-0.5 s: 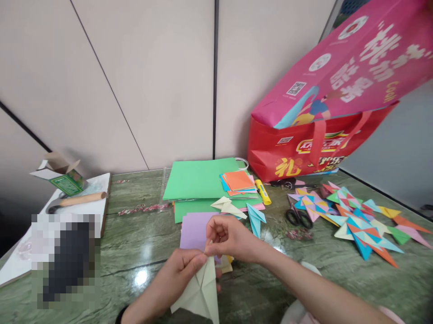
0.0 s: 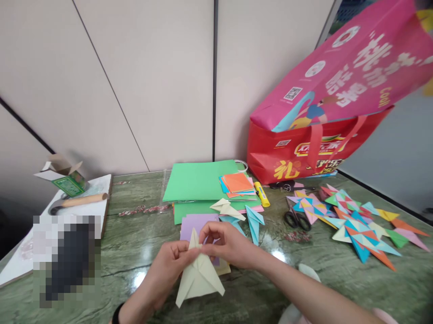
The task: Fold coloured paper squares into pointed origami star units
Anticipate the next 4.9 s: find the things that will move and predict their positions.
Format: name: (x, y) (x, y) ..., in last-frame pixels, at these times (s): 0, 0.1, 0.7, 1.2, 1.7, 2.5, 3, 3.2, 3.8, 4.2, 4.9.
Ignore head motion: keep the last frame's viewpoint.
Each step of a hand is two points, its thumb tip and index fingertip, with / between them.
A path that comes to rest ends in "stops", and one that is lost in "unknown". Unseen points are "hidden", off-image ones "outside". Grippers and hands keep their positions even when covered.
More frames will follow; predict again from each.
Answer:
pale yellow origami unit: (198, 273) (199, 273) (195, 269) (196, 271) (194, 265) (199, 245) (196, 239) (195, 239) (196, 237) (195, 240) (198, 237)
left hand: (205, 249)/(202, 266) (204, 249)/(202, 264) (203, 255)/(203, 255) (207, 265)/(205, 256) (208, 257)/(201, 235) (192, 246)/(197, 241) (196, 256)/(200, 240) (199, 260)/(199, 238) (196, 249)/(195, 230) (203, 251)/(202, 244) (205, 254)/(205, 238)
right hand: (200, 253)/(202, 247) (201, 253)/(202, 250) (207, 255)/(200, 255) (205, 262)/(203, 262) (203, 258)/(202, 257) (204, 243)/(205, 245) (203, 240)/(207, 242) (203, 240)/(207, 242) (203, 241)/(209, 228) (199, 249)/(210, 242) (203, 245)/(205, 239)

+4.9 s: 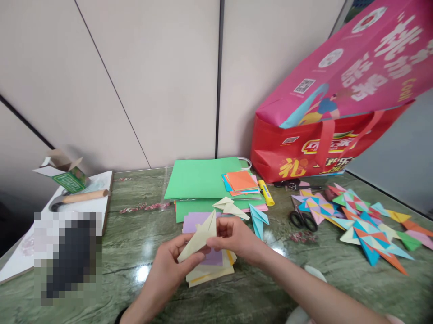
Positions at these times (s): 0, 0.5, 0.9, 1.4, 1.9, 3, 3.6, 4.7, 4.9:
pale yellow origami unit: (201, 237) (202, 232) (200, 237) (203, 233) (212, 233) (208, 240) (200, 241) (205, 250) (200, 243)
left hand: (208, 255)/(208, 238) (200, 240)/(209, 242) (212, 253)/(211, 251) (207, 247)/(208, 245) (203, 244)/(217, 249) (216, 258)/(218, 261) (212, 252)/(211, 256) (219, 266)/(218, 272) (213, 256)/(212, 260)
right hand: (207, 245)/(208, 239) (207, 238)/(207, 233) (204, 244)/(208, 241) (206, 240)/(206, 235) (206, 234)/(208, 233) (201, 247)/(207, 244) (204, 252)/(211, 247) (202, 246)/(206, 252) (206, 240)/(210, 233)

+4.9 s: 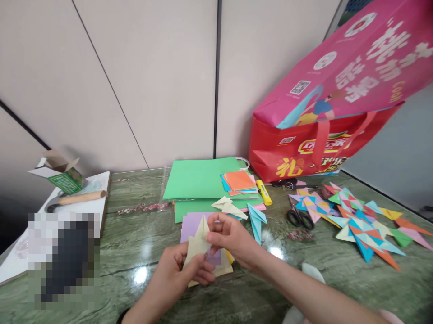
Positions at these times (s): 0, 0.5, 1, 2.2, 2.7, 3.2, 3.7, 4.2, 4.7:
pale yellow origami unit: (198, 243) (201, 244) (201, 244) (197, 249) (194, 249) (195, 255) (193, 257) (191, 261) (195, 254)
left hand: (212, 256)/(210, 260) (212, 255)/(214, 263) (210, 254)/(213, 265) (196, 236)/(201, 228) (195, 238)/(194, 224) (194, 236)/(196, 236) (192, 235)/(195, 234) (202, 241)/(204, 244) (203, 251)/(203, 228)
right hand: (205, 240)/(209, 233) (206, 246)/(197, 245) (207, 247)/(194, 232) (210, 245)/(196, 236) (203, 237)/(198, 237) (209, 233)/(200, 242) (208, 250)/(196, 252) (201, 249)/(201, 243) (204, 241)/(202, 235)

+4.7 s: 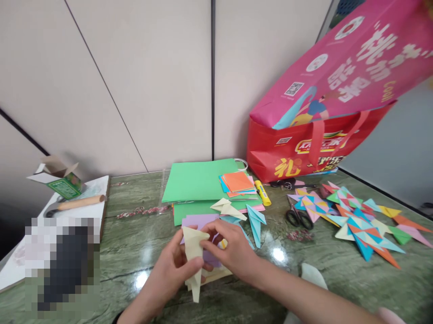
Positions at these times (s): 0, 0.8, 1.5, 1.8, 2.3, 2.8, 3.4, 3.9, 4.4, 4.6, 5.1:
pale yellow origami unit: (194, 257) (190, 261) (191, 252) (190, 255) (190, 257) (190, 257) (190, 255) (192, 256) (194, 255) (195, 256) (198, 244)
left hand: (202, 254)/(202, 230) (203, 252)/(200, 232) (202, 245)/(192, 237) (201, 246)/(196, 251) (201, 247)/(196, 251) (201, 244)/(199, 249) (199, 244)/(195, 245) (198, 244)/(195, 243) (197, 239)/(194, 240) (202, 247)/(194, 246) (200, 250)/(192, 241)
right hand: (203, 243)/(201, 237) (203, 252)/(191, 244) (200, 241)/(202, 244) (200, 241)/(203, 251) (200, 242)/(204, 254) (199, 242)/(204, 257) (198, 247)/(204, 256) (200, 249)/(207, 254) (197, 247)/(204, 249) (195, 249)/(203, 248) (194, 256)/(202, 251)

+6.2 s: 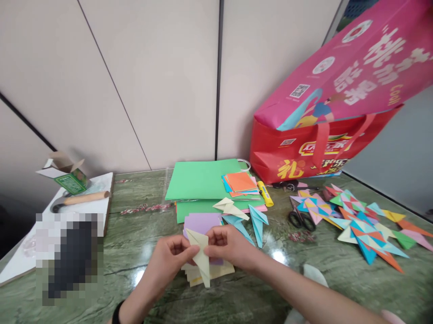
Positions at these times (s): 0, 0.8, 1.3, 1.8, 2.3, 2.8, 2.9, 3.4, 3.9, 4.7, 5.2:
pale yellow origami unit: (200, 254) (192, 252) (176, 234) (198, 223) (234, 206) stops
purple paper square: (203, 235) (203, 235) (203, 235) (203, 235) (203, 235) (205, 238) (205, 237) (206, 232) (207, 231) (207, 227) (209, 231)
left hand: (202, 247)/(196, 257) (196, 237)/(193, 244) (180, 224)/(177, 227) (197, 239)/(193, 231) (195, 264)/(202, 233) (196, 253)/(203, 238) (197, 250)/(203, 238) (194, 241)/(190, 228) (198, 267)/(203, 262) (195, 245)/(202, 249) (201, 262)/(205, 249)
right hand: (199, 255)/(207, 249) (196, 251)/(205, 262) (197, 245)/(206, 253) (216, 233)/(208, 237) (244, 207)/(244, 203) (213, 252)/(208, 237) (213, 256)/(207, 240) (221, 230)/(212, 227) (222, 235)/(211, 239) (227, 234)/(213, 238) (225, 233)/(212, 236)

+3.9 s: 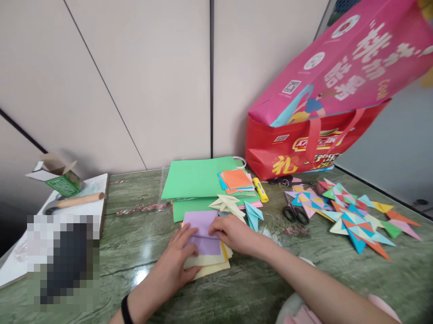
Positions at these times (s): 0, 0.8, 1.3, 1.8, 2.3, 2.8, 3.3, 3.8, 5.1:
purple paper square: (202, 229) (201, 226) (203, 230) (199, 231) (191, 236) (191, 225) (190, 240) (195, 233) (192, 235)
left hand: (195, 265)/(199, 261) (192, 244)/(198, 248) (197, 260)/(201, 247) (178, 221)/(179, 223) (185, 225)/(189, 219) (186, 228)/(189, 222) (195, 242)/(200, 231) (192, 236)/(191, 222) (187, 232)/(184, 223)
right hand: (218, 233)/(207, 237) (223, 231)/(209, 236) (221, 230)/(208, 235) (212, 228)/(206, 224) (200, 257)/(199, 255) (204, 232)/(205, 232) (204, 234)/(206, 234) (206, 227)/(204, 221) (205, 229)/(202, 223)

